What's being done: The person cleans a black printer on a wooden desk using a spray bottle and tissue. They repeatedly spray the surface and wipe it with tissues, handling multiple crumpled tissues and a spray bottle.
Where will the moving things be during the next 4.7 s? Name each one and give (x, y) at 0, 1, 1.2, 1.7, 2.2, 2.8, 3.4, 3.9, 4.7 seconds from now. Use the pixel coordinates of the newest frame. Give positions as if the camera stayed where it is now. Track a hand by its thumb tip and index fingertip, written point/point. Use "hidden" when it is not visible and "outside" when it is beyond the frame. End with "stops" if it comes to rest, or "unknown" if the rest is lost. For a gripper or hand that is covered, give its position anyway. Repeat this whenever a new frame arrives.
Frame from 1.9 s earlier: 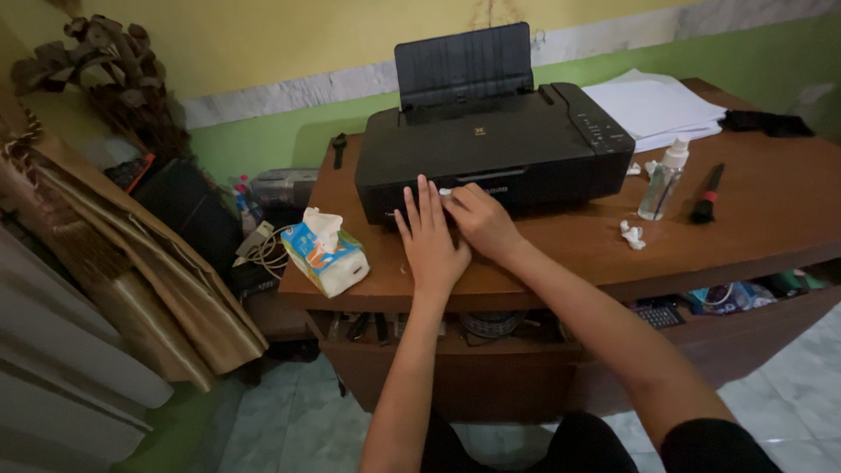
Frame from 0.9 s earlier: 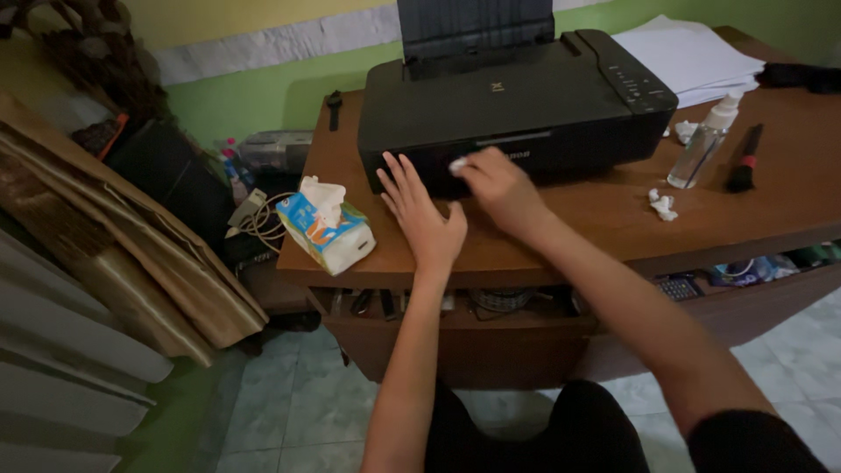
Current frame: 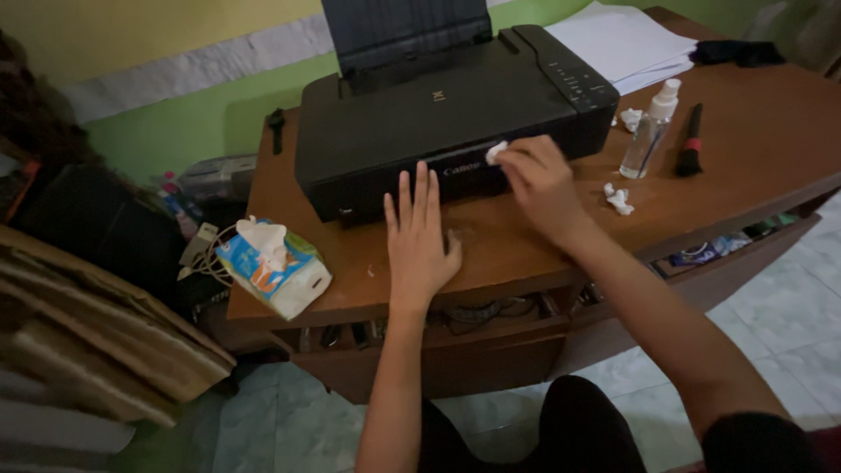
small crumpled white tissue: (497, 154) (616, 136) (600, 157) (620, 57) outside outside (562, 23) (482, 26) (265, 37)
clear spray bottle: (649, 130) (649, 130) (649, 130) (649, 130) (649, 130) (649, 130) (715, 130) outside (401, 4)
left hand: (447, 235)/(429, 172) (497, 215)/(457, 141) (505, 224)/(468, 134) (516, 141)/(473, 59) (509, 61)/(471, 30) (548, 27)/outside (553, 40)/(559, 21) (469, 40)/(474, 34) (262, 44)/(258, 39)
right hand: (506, 163)/(502, 155) (630, 124)/(622, 121) (613, 144)/(604, 148) (639, 45)/(630, 44) outside outside (691, 116)/(732, 81) outside outside

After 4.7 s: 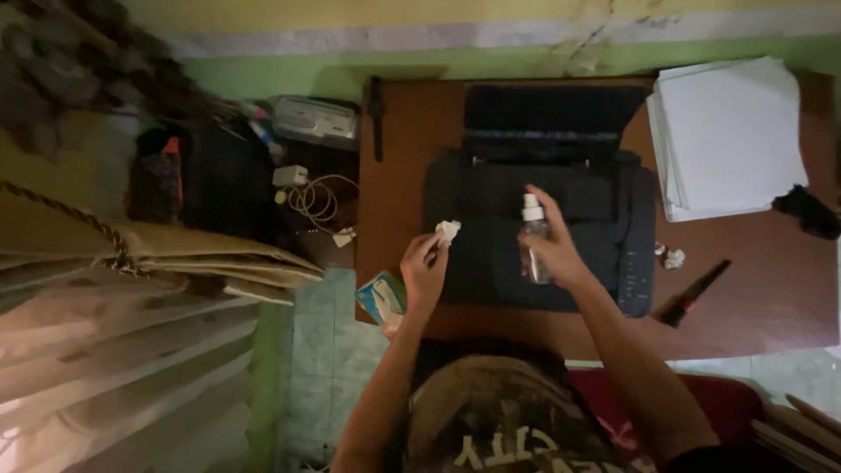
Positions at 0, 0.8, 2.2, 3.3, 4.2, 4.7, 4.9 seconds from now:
small crumpled white tissue: (447, 233) (419, 209) (401, 241) (408, 290) (486, 299) (600, 329) (621, 334)
clear spray bottle: (535, 239) (473, 172) (464, 235) (498, 301) (589, 297) (704, 344) (690, 342)
left hand: (446, 243)/(442, 231) (419, 219)/(414, 210) (401, 254)/(395, 245) (412, 303)/(404, 294) (483, 310)/(478, 297) (586, 333)/(593, 321) (608, 338)/(615, 327)
right hand: (521, 240)/(528, 188) (457, 176)/(450, 138) (462, 251)/(452, 213) (490, 313)/(491, 278) (574, 302)/(607, 272) (693, 339)/(708, 341) (684, 338)/(694, 339)

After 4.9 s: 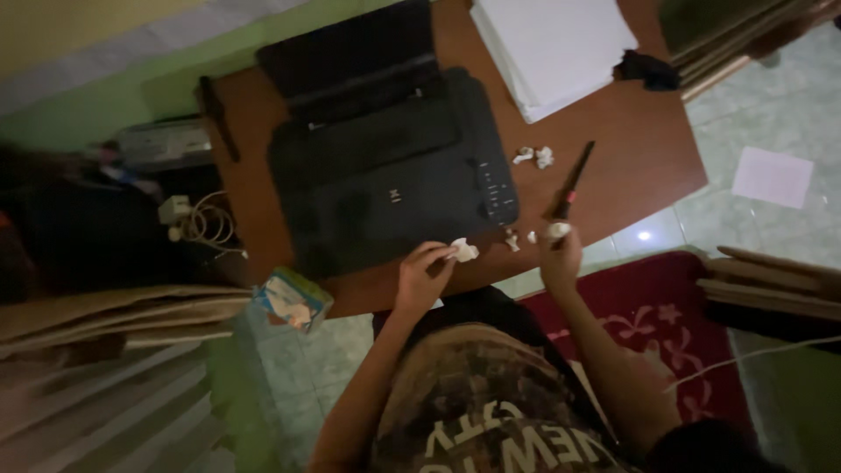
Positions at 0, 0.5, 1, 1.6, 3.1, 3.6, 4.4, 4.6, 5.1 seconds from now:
small crumpled white tissue: (463, 251) (458, 253) (448, 253) (388, 275) (518, 245) (512, 235) stops
white tissue sheet: (290, 304) (290, 304) (290, 304) (290, 304) (330, 284) (366, 246) (357, 243) (355, 244) (369, 240)
left hand: (453, 259)/(454, 247) (453, 260)/(452, 249) (439, 261)/(440, 250) (369, 301)/(362, 290) (347, 296)/(345, 286) (401, 250)/(400, 238) (395, 263)/(391, 232) (366, 260)/(361, 237) (307, 265)/(285, 244)
right hand: (542, 232)/(550, 230) (535, 232)/(546, 223) (555, 259)/(575, 246) (381, 285)/(381, 279) (509, 248)/(503, 244) (512, 235)/(519, 226) (397, 244)/(382, 223) (373, 258)/(363, 229) (350, 268)/(353, 228)

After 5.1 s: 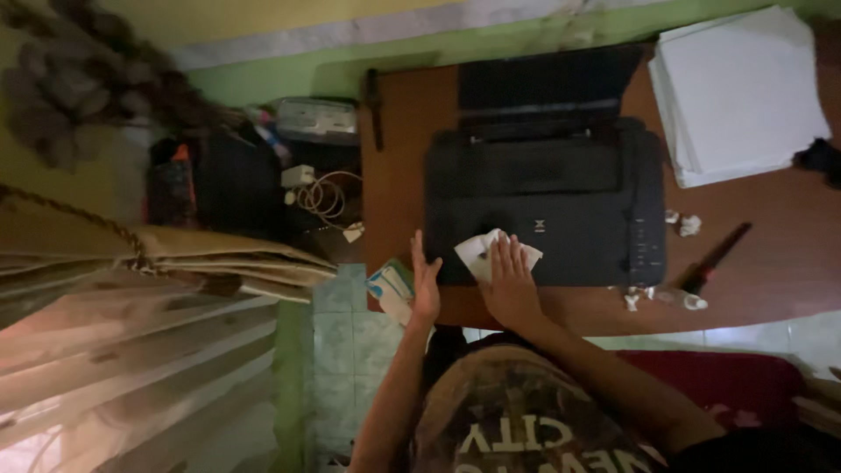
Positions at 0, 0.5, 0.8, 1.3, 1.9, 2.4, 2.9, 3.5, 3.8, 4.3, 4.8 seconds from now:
white tissue sheet: (494, 255) (468, 236) (446, 216) (423, 223) (418, 258) (411, 250) (416, 230) (466, 264) (504, 230) (457, 232) (430, 204)
left hand: (436, 261)/(418, 234) (417, 265)/(413, 237) (416, 266)/(414, 241) (404, 273)/(407, 253) (399, 284)/(403, 262) (415, 290)/(415, 268) (409, 296)/(412, 273) (413, 282)/(415, 262) (446, 275)/(418, 249) (461, 275)/(418, 241) (459, 272)/(414, 238)
right hand: (480, 278)/(497, 241) (445, 265)/(452, 226) (430, 249)/(427, 211) (414, 255)/(407, 221) (429, 294)/(410, 266) (430, 285)/(413, 265) (428, 257)/(408, 242) (484, 295)/(463, 278) (516, 264)/(496, 245) (465, 272)/(450, 250) (441, 225)/(426, 215)

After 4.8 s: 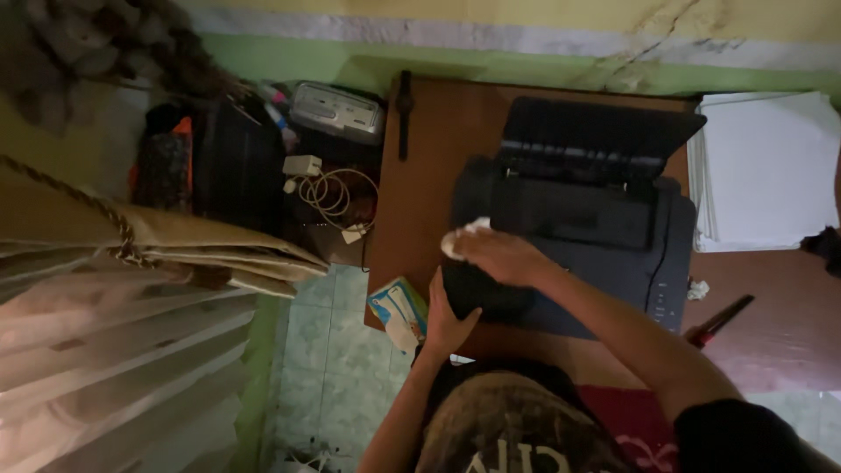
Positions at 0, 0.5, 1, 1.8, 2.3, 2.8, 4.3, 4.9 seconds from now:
white tissue sheet: (464, 236) (455, 191) (441, 257) (477, 329) (557, 333) (564, 362) (513, 219) (507, 218)
left hand: (478, 309)/(439, 266) (441, 268)/(440, 247) (418, 282)/(421, 258) (445, 317)/(440, 296) (500, 346)/(498, 316) (554, 363)/(561, 344) (510, 230)/(491, 194) (504, 231)/(490, 195)
right hand: (471, 259)/(456, 246) (466, 211)/(453, 191) (464, 284)/(442, 261) (494, 348)/(476, 331) (580, 359)/(568, 333) (569, 361)/(563, 330) (521, 226)/(514, 218) (525, 227)/(510, 216)

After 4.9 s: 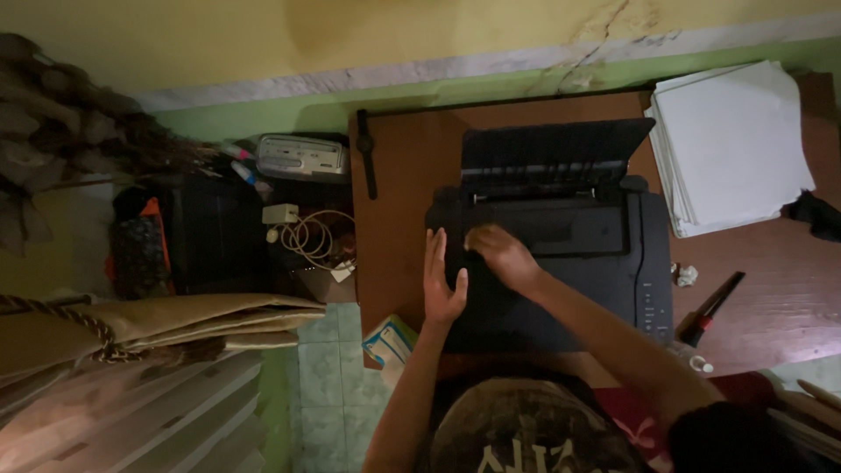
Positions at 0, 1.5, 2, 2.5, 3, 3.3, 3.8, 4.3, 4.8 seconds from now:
white tissue sheet: (468, 246) (431, 193) (443, 190) (427, 200) (437, 200) (437, 204) (472, 206) (468, 234) (480, 260)
right hand: (487, 251)/(470, 244) (445, 199)/(433, 192) (461, 199)/(449, 190) (440, 196)/(426, 195) (446, 202)/(440, 200) (452, 201)/(438, 198) (485, 214)/(471, 203) (478, 241)/(472, 233) (495, 267)/(483, 257)

